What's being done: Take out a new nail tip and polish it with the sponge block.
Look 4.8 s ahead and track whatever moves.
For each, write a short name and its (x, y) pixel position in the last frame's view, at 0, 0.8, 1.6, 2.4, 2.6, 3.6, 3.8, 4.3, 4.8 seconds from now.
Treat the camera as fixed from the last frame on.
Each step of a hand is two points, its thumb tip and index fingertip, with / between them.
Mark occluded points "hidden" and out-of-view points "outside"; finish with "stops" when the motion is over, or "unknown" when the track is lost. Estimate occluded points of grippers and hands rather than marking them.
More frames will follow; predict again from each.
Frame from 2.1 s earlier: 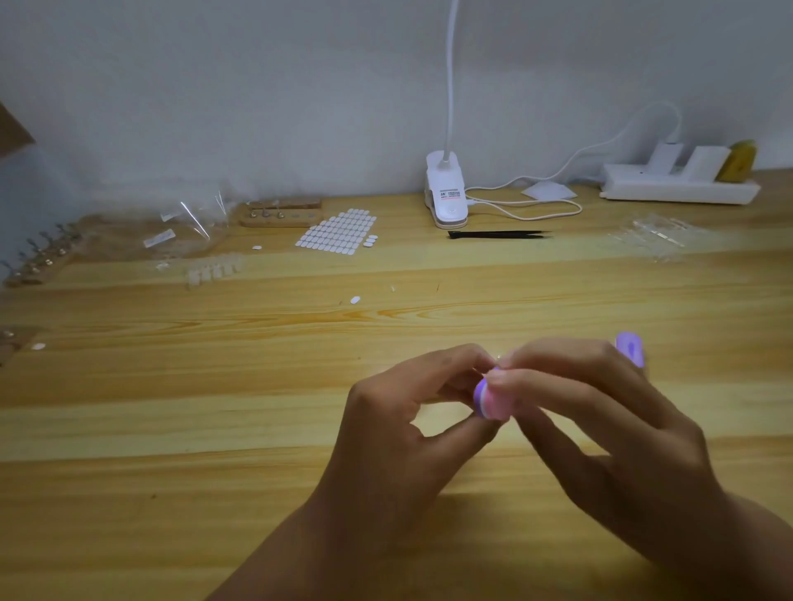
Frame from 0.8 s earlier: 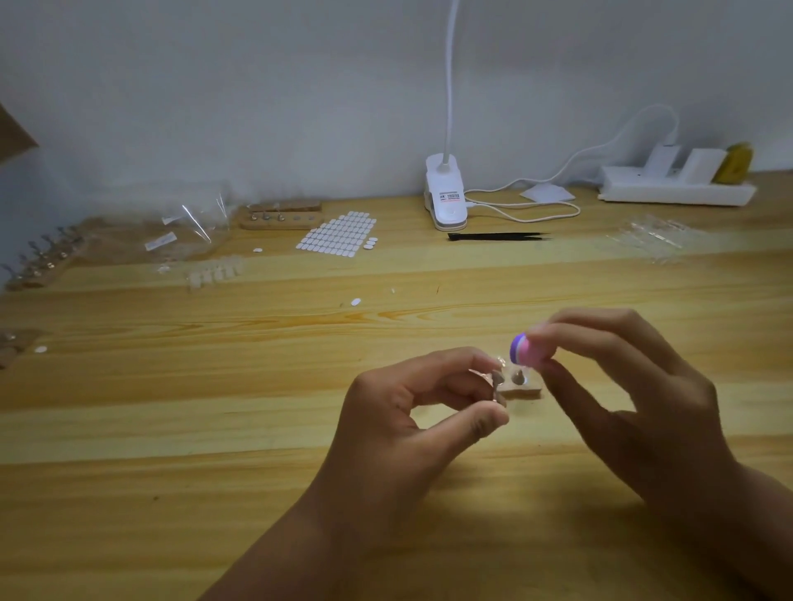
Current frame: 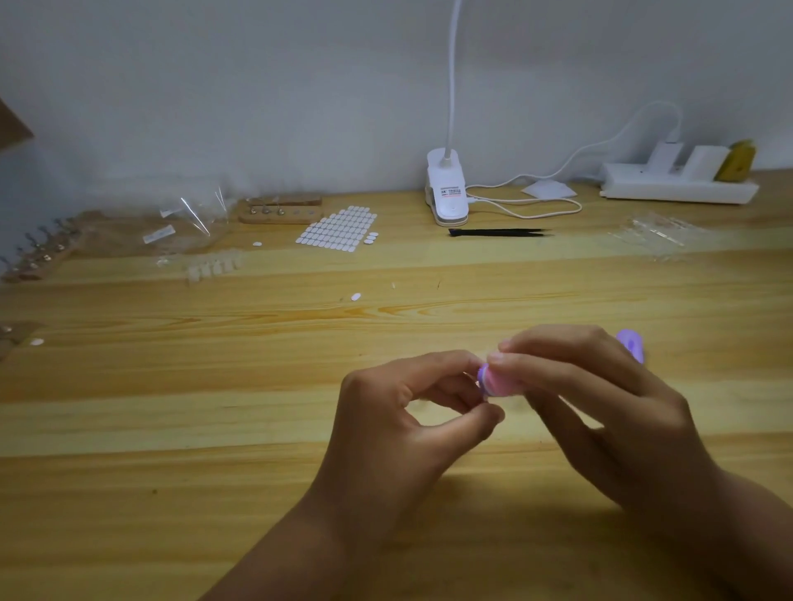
pink and purple sponge buffer block: (498, 380) (483, 393) (519, 358) (515, 374) (511, 373) (494, 395) (499, 392) (508, 374) (516, 373)
metal nail tip holder: (484, 389) hidden (477, 385) hidden hidden (489, 366) stops
left hand: (497, 408)/(504, 369) (498, 398)/(507, 372) (491, 401)/(492, 368) (499, 398)/(506, 359) (506, 392)/(503, 357) (487, 370)/(501, 378) (482, 369)/(499, 378) (487, 369)/(499, 381) (484, 369)/(495, 382)
right hand: (524, 376)/(499, 353) (510, 384)/(487, 362) (533, 368)/(524, 342) (532, 376)/(521, 355) (531, 377)/(520, 355) (526, 387)/(512, 366) (524, 386)/(510, 361) (538, 379)/(517, 351) (540, 379)/(518, 347)

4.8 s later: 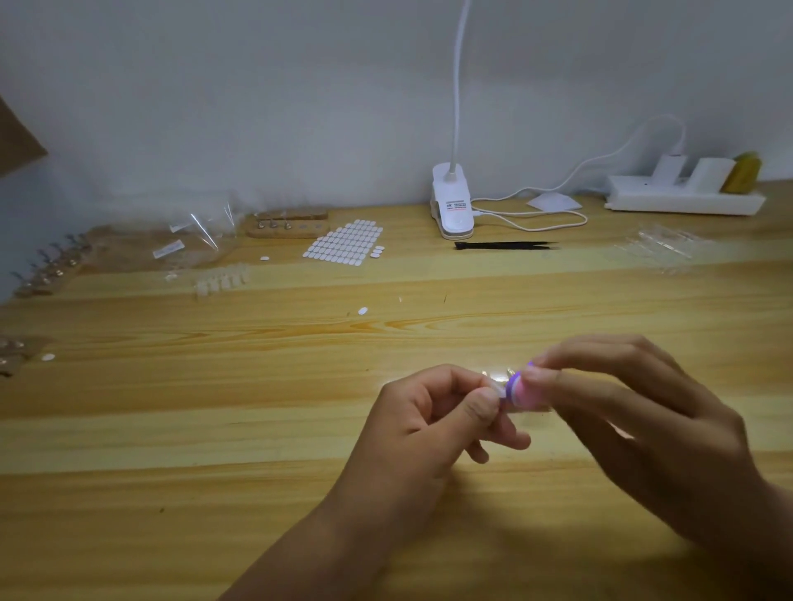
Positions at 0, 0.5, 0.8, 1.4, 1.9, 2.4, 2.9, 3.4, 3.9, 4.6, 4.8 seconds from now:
pink and purple sponge buffer block: (525, 390) (518, 397) (545, 361) (521, 395) (525, 387) (504, 404) (490, 425) (527, 388) (529, 388) (516, 407) (561, 345)
metal nail tip holder: (496, 388) (496, 388) (490, 383) (494, 385) (494, 387) (490, 384) (495, 386) (500, 389) (501, 406) (504, 397) (505, 395)
left hand: (494, 387)/(504, 400) (493, 390)/(509, 406) (485, 375)/(498, 388) (497, 386)/(508, 402) (493, 386)/(507, 404) (493, 387)/(508, 404) (492, 392)/(508, 408) (497, 386)/(515, 403) (501, 394)/(516, 399) (508, 397)/(520, 400) (495, 386)/(514, 410)
right hand: (550, 396)/(528, 364) (547, 400)/(523, 368) (565, 368)/(559, 339) (541, 399)/(524, 376) (542, 386)/(527, 365) (532, 400)/(511, 381) (524, 412)/(499, 395) (542, 392)/(533, 369) (542, 393)/(534, 374) (534, 403)/(525, 383) (567, 354)/(571, 335)

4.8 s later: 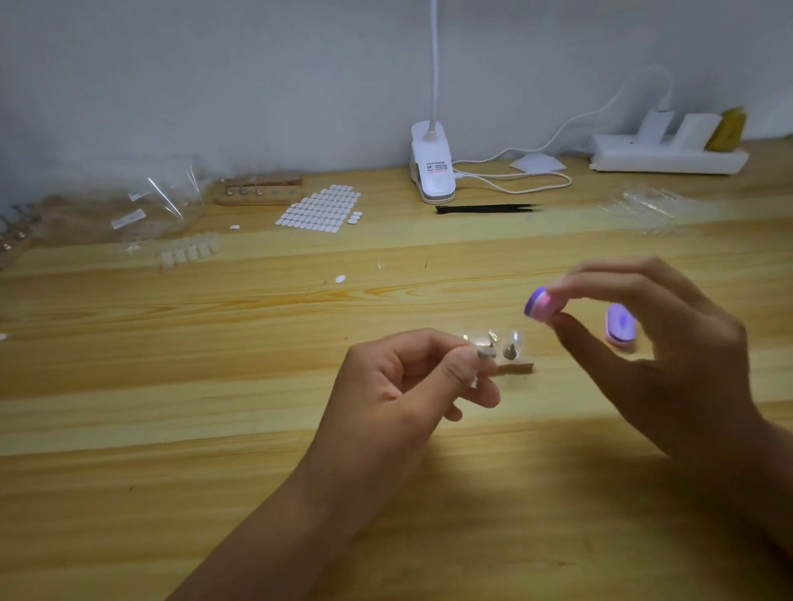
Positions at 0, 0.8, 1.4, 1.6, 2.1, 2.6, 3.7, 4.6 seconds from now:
pink and purple sponge buffer block: (543, 304) (496, 358) (495, 361) (477, 386) (530, 327) (500, 376) (496, 352) (519, 328)
metal nail tip holder: (484, 356) (472, 347) (473, 347) (479, 351) (477, 351) (482, 363) (471, 365) (483, 356)
left hand: (474, 347)/(494, 372) (464, 345)/(490, 378) (467, 343)/(491, 382) (474, 345)/(494, 387) (475, 343)/(485, 387) (481, 352)/(499, 402) (485, 380)/(489, 370) (499, 379)/(494, 361)
right hand: (549, 312)/(553, 292) (515, 358)/(501, 333) (517, 357)/(504, 333) (511, 369)/(490, 349) (538, 335)/(531, 320) (524, 366)/(500, 358) (529, 347)/(506, 319) (529, 336)/(517, 323)

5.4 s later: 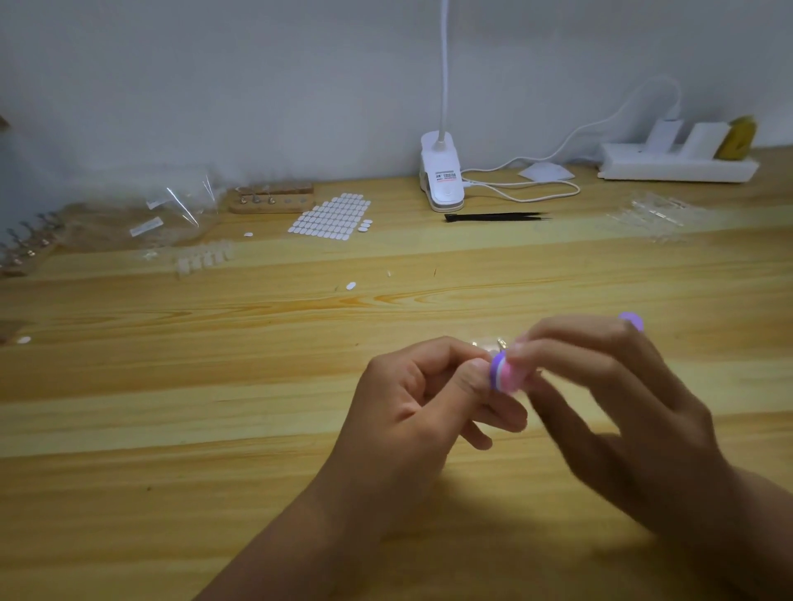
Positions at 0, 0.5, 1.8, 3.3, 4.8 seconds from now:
pink and purple sponge buffer block: (509, 372) (522, 373) (536, 326) (553, 387) (517, 360)
metal nail tip holder: (492, 364) (492, 366) (457, 350) (463, 381) (463, 382)
metal nail tip holder: (474, 350) (474, 350) (474, 350) (494, 389) (501, 385)
clear nail tip: (475, 345) (475, 345) (475, 345) (496, 380) (496, 370)
wooden nail stand base: (500, 374) (500, 374) (500, 374) (486, 394) (484, 393)
left hand: (483, 359)/(508, 380) (481, 367)/(495, 414) (454, 350)/(473, 353) (490, 390)/(480, 354) (508, 408)/(496, 364)
right hand: (529, 369)/(510, 344) (533, 371)/(523, 344) (547, 341)/(531, 312) (494, 390)/(497, 373) (532, 365)/(513, 322)

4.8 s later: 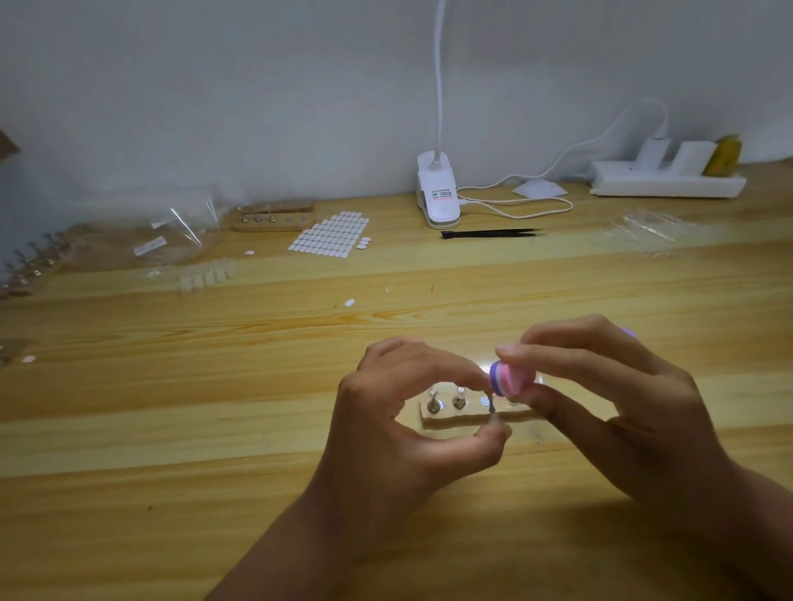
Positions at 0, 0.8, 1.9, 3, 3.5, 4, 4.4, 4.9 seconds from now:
pink and purple sponge buffer block: (511, 378) (507, 379) (508, 380) (505, 386) (509, 381) (515, 366) (584, 289) (567, 347)
metal nail tip holder: (492, 405) (483, 404) (490, 403) (491, 404) (494, 402) (489, 393) (449, 347) (336, 310)
clear nail tip: (489, 388) (484, 389) (489, 386) hidden hidden hidden hidden (389, 339)
left hand: (503, 425)/(490, 382) (486, 413)/(484, 375) (497, 415)/(489, 369) (501, 403)/(490, 354) (499, 401)/(492, 356) (491, 394)/(489, 378) (450, 364)/(449, 349) (354, 316)/(322, 284)
right hand: (525, 383)/(505, 340) (525, 383)/(504, 344) (524, 385)/(507, 346) (520, 384)/(510, 355) (519, 382)/(510, 354) (522, 374)/(519, 340) (579, 298)/(582, 282) (550, 347)/(541, 328)

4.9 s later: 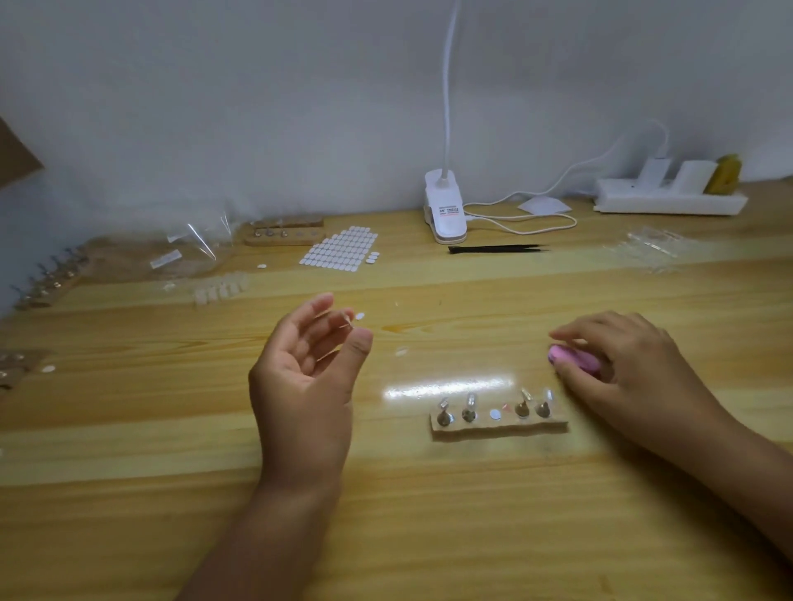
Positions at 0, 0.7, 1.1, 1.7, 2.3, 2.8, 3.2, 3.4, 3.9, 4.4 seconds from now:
pink and purple sponge buffer block: (574, 361) hidden hidden hidden hidden (567, 355) (567, 355) (567, 355) (572, 353) (518, 381)
metal nail tip holder: (349, 323) (366, 323) (435, 347) (471, 377) (470, 382) (509, 411) (505, 406) (495, 409) (492, 403) (494, 409)
clear nail tip: (400, 352) (441, 349) (471, 347) (481, 383) (478, 384) (506, 387) (508, 386) (494, 396) (496, 388) (495, 395)
left hand: (367, 330)/(336, 298) (373, 333)/(366, 305) (439, 361)/(436, 336) (480, 390)/(466, 365) (475, 391)/(455, 376) (518, 427)/(514, 365) (511, 429)/(507, 375) (511, 433)/(498, 391) (497, 429)/(495, 383) (507, 432)/(498, 391)
right hand: (557, 361)/(547, 342) (401, 331)/(395, 338) (501, 358)/(478, 352) (491, 382)/(483, 380) (494, 382)/(484, 383) (516, 395)/(507, 379) (521, 392)/(520, 364) (566, 349)/(558, 333) (564, 365)/(556, 345) (526, 393)/(522, 363)

